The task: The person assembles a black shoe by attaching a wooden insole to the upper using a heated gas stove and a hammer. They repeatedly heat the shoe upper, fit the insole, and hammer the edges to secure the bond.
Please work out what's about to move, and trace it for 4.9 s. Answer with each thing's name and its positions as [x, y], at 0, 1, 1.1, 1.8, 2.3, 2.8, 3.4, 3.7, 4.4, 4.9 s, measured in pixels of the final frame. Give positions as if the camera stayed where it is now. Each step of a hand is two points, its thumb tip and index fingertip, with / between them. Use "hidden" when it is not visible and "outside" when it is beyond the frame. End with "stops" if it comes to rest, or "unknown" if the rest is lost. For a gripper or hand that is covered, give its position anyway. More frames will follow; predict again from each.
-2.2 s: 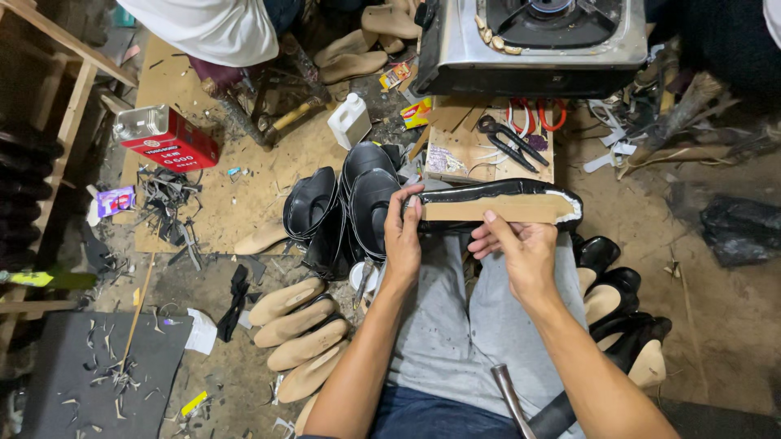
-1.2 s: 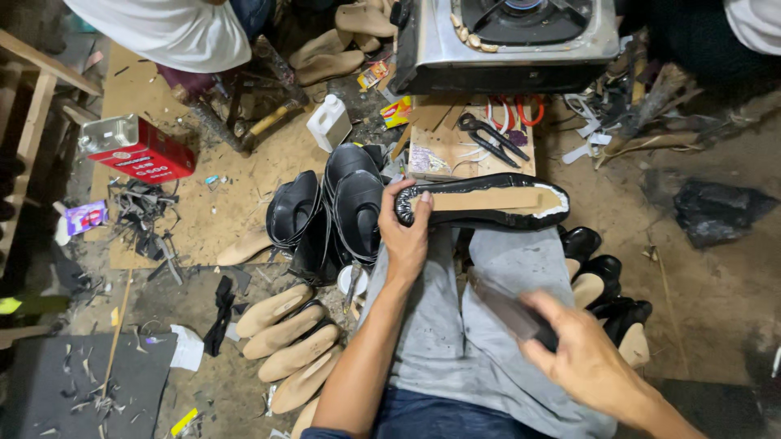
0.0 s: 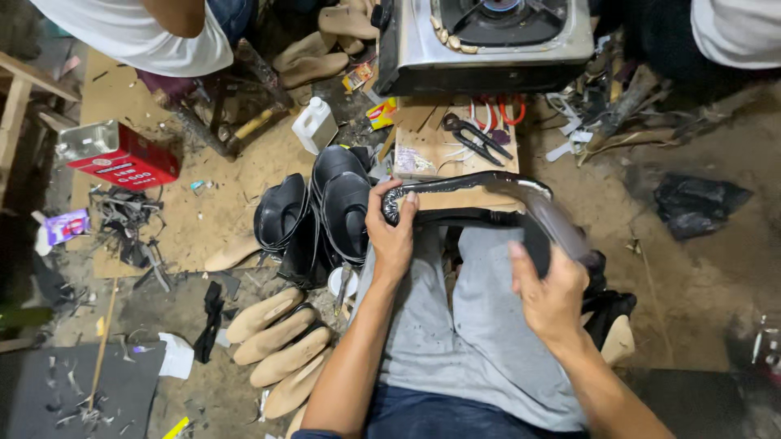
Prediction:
black shoe on a wooden last: [467, 200] [464, 211] [465, 210] [464, 201] [466, 197] [468, 196] [466, 211] [470, 220] [467, 228] [510, 295]
tan insole strip: [470, 200] [467, 210] [468, 209] [464, 203] [468, 196] [469, 197] [467, 218] [468, 229] [457, 243] hidden
black-handled metal hammer: [539, 239] [655, 298] [566, 284] [539, 274] [619, 280] [645, 293] [507, 370] stops
left hand: [412, 198]/[400, 187] [411, 207]/[400, 193] [413, 208]/[403, 194] [381, 202]/[405, 190] [414, 198]/[406, 189] [407, 196]/[403, 186] [409, 222]/[396, 198] [415, 236]/[403, 212] [394, 231]/[397, 221] [439, 348]/[452, 312]
right hand: [516, 253]/[522, 248] [599, 280]/[585, 273] [515, 271]/[525, 261] [489, 267]/[488, 254] [568, 270]/[555, 248] [591, 251]/[588, 249] [552, 312]/[557, 309] [510, 236]/[514, 214] [494, 251]/[511, 238] [504, 319]/[492, 300]

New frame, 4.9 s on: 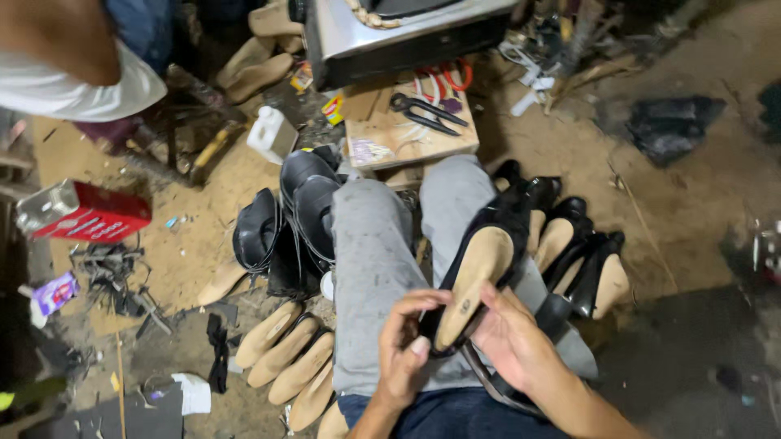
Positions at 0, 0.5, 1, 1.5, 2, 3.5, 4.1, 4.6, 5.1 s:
black shoe on a wooden last: [482, 268] [633, 213] [568, 248] [562, 259] stops
wooden shoe last: [222, 283] [222, 283] [222, 283] [222, 283] [222, 283] [222, 283] [222, 283] [223, 291] [227, 304]
left hand: [423, 340]/[431, 298] [399, 240]/[391, 211] [390, 240]/[383, 217] [396, 237]/[396, 220] [388, 243]/[391, 230] [344, 313]/[350, 310] [311, 396]/[309, 392] [180, 286]/[183, 307] [180, 277]/[193, 294]
right hand: [489, 291]/[475, 273] [657, 247]/[644, 206] [572, 230]/[605, 229] [629, 249]/[621, 238] [457, 240]/[454, 227] [421, 253]/[420, 244] [427, 256]/[431, 249] unknown

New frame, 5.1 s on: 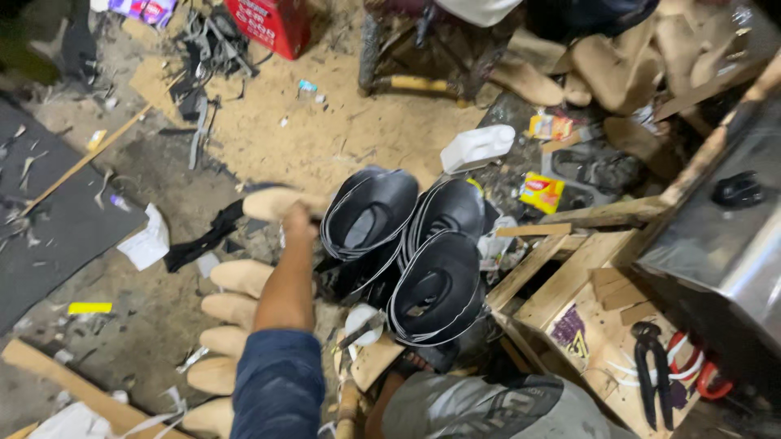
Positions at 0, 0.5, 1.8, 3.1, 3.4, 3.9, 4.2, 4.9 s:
wooden shoe last: [283, 205] [268, 219] outside outside outside outside outside outside
left hand: [308, 193]/[293, 207] [262, 265]/[261, 216] outside outside outside outside [420, 393]/[426, 373] [437, 324]/[439, 310]

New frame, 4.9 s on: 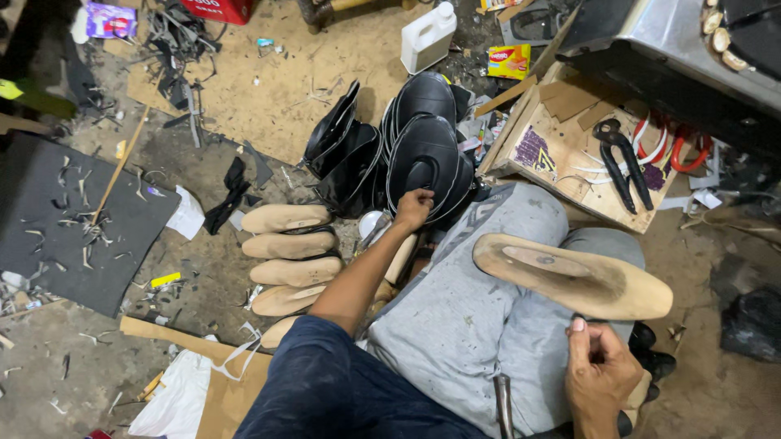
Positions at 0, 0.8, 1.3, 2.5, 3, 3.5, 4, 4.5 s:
glossy black shoe upper: [427, 161] [407, 158] [368, 147] [398, 198] [202, 235] [494, 234] outside outside
nested stack of black shoe uppers: [425, 171] [417, 163] [402, 159] [435, 171] [415, 173] [426, 161] stops
left hand: [436, 194]/[437, 184] [420, 164]/[415, 162] [339, 157]/[342, 150] [389, 200]/[375, 142] [163, 431]/[83, 294] [358, 234]/[370, 177] [612, 191]/[630, 146] outside
right hand: [580, 319]/[576, 332] [579, 326]/[579, 340] [581, 328]/[583, 342] [386, 254]/[388, 233] [397, 241]/[395, 240] [628, 242]/[561, 202] outside [589, 334]/[599, 311]

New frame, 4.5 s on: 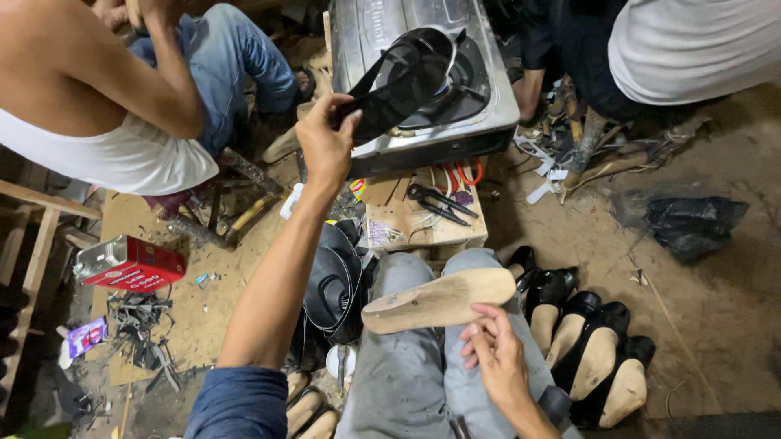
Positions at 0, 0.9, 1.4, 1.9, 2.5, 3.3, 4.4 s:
glossy black shoe upper: [400, 83] [417, 44] [452, 36] [408, 46] [406, 46] [440, 42] [432, 139]
left hand: [358, 114]/[348, 100] [389, 67]/[377, 61] [425, 42]/[414, 37] [364, 45]/[358, 43] [372, 62]/[367, 47] [419, 46]/[406, 47] [374, 163]/[372, 149]
right hand: [474, 330]/[474, 309] [464, 341]/[460, 327] [465, 342]/[459, 334] [464, 341]/[459, 332] [463, 339]/[458, 330] [461, 339]/[455, 333] [489, 320]/[476, 311]

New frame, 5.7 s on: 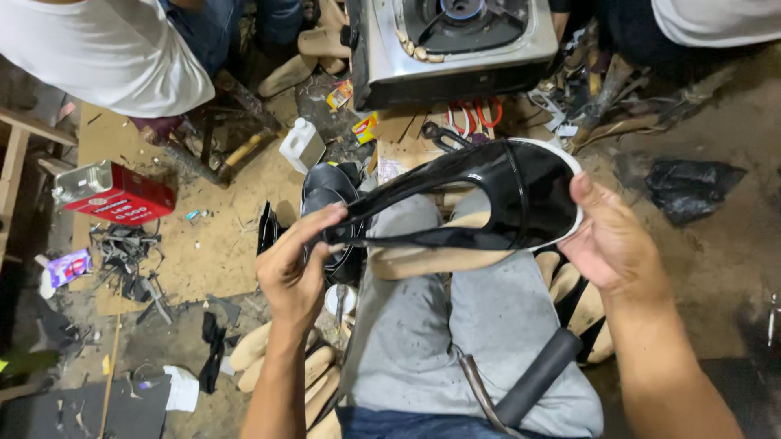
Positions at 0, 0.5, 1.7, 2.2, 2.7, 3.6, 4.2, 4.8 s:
wooden shoe last: [439, 256] [445, 257] [494, 260] [499, 263] [476, 266] [433, 270] [389, 203] [374, 188]
glossy black shoe upper: [470, 199] [468, 247] [486, 251] [489, 252] [487, 255] [468, 259] [468, 211] [373, 164]
left hand: [326, 239]/[334, 218] [366, 280]/[368, 259] [418, 296]/[410, 262] [424, 300]/[416, 267] [398, 296]/[391, 268] [392, 287]/[368, 239] [456, 228]/[468, 180] [361, 144]/[350, 119]
right hand: [582, 183]/[552, 175] [538, 225]/[539, 229] [581, 222]/[580, 230] [577, 222]/[577, 229] [570, 227]/[571, 234] [553, 240]/[548, 240] [547, 167]/[532, 206] [452, 149]/[453, 138]

